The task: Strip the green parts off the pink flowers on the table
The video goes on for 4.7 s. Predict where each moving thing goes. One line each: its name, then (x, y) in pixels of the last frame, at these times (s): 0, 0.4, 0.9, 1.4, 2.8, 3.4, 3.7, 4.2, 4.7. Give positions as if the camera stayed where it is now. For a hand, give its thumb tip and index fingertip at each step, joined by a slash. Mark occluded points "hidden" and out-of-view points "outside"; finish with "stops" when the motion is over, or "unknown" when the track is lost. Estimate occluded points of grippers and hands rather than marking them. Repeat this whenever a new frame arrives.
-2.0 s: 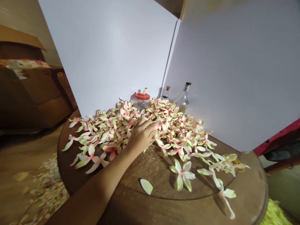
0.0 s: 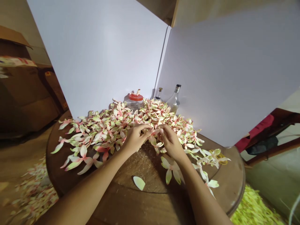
left hand: (153, 131)/(153, 128) (155, 135)/(156, 131) (155, 135)/(153, 130) (155, 134)/(155, 130) (155, 133)/(154, 129) (148, 126)/(149, 130) (149, 127)/(149, 128) (154, 131)/(153, 132) (151, 131)/(150, 131)
right hand: (160, 129)/(157, 132) (165, 125)/(163, 129) (155, 132)/(154, 137) (155, 132)/(155, 137) (155, 134)/(153, 135) (154, 136)/(153, 140) (152, 134)/(151, 138) (155, 131)/(155, 138) (163, 127)/(161, 135)

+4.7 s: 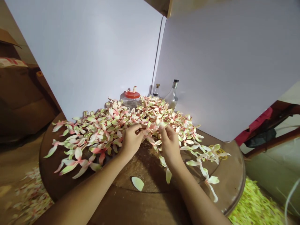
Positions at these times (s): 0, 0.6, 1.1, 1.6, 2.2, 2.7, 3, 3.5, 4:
left hand: (148, 129)/(148, 129) (147, 128)/(149, 128) (147, 130)/(150, 130) (147, 131)/(150, 130) (148, 132)/(151, 131) (150, 129)/(149, 129) (151, 128)/(150, 130) (149, 128)/(148, 127) (151, 133)/(154, 132)
right hand: (161, 125)/(159, 134) (163, 124)/(164, 123) (155, 131)/(154, 129) (154, 133)/(153, 134) (157, 133)/(153, 132) (162, 129)/(160, 130) (171, 125)/(169, 128) (201, 145)/(200, 147) (149, 128)/(152, 131)

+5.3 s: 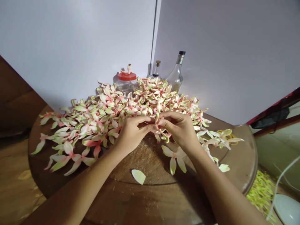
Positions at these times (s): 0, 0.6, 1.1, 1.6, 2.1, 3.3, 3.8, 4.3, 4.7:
pink and green layered flower: (156, 123) (157, 123) (156, 123) (156, 125) (155, 123) (149, 117) (146, 118) (148, 119) (151, 119)
left hand: (160, 128)/(159, 126) (160, 129)/(160, 124) (161, 128)/(159, 125) (161, 127)/(157, 127) (158, 124)/(155, 126) (143, 112)/(141, 121) (144, 120)/(146, 115) (148, 118)/(147, 117) (149, 118)/(148, 119)
right hand: (156, 121)/(156, 120) (155, 123)/(155, 120) (155, 122)/(154, 121) (155, 122)/(159, 121) (156, 120)/(160, 120) (169, 115)/(167, 120) (152, 123)/(149, 115) (150, 125)/(148, 124) (158, 120)/(155, 119)

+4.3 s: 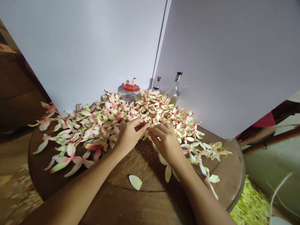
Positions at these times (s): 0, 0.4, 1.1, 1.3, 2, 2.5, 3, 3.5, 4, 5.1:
pink and green layered flower: (148, 127) (150, 128) (138, 121) (148, 128) hidden (149, 213) (150, 200) (145, 196) (125, 174) (127, 179)
thin pink and green flower layer: hidden hidden hidden hidden hidden hidden hidden hidden (178, 191) (170, 185)
left hand: (147, 126)/(147, 126) (149, 127)/(147, 127) (139, 117)/(137, 121) (148, 123)/(147, 123) unknown
right hand: (149, 133)/(147, 132) (156, 129)/(154, 128) (211, 138)/(209, 138) (200, 157)/(199, 156) unknown

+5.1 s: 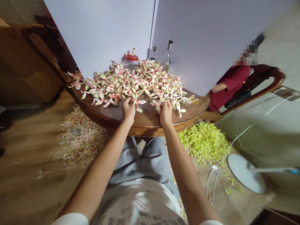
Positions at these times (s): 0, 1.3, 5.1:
pink and green layered flower: (136, 103) (148, 111) (148, 84)
left hand: (135, 97)/(136, 101) (150, 110)/(149, 110) (146, 81)/(149, 79)
right hand: (162, 101)/(163, 104) (150, 106)/(150, 107) (174, 118)/(174, 113)

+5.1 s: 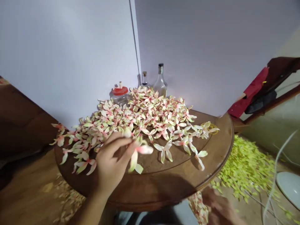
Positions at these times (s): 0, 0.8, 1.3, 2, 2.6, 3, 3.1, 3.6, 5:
pink and green layered flower: (137, 149) (146, 122) (145, 122) (145, 123) (147, 126) (146, 123) (146, 123) (140, 119) (140, 119)
left hand: (134, 141)/(138, 140) (148, 123)/(148, 120) (147, 122)/(145, 121) (147, 124)/(145, 119) (149, 125)/(147, 121) (147, 124)/(146, 122) (146, 123)/(146, 121) (138, 115)/(140, 116) (140, 116)/(138, 116)
right hand: (194, 194)/(192, 187) (148, 120)/(152, 120) (146, 121)/(150, 120) (147, 121)/(149, 121) (148, 122)/(150, 122) (147, 122)/(149, 121) (147, 122)/(148, 122) (152, 120)/(150, 120) (175, 112)/(169, 115)

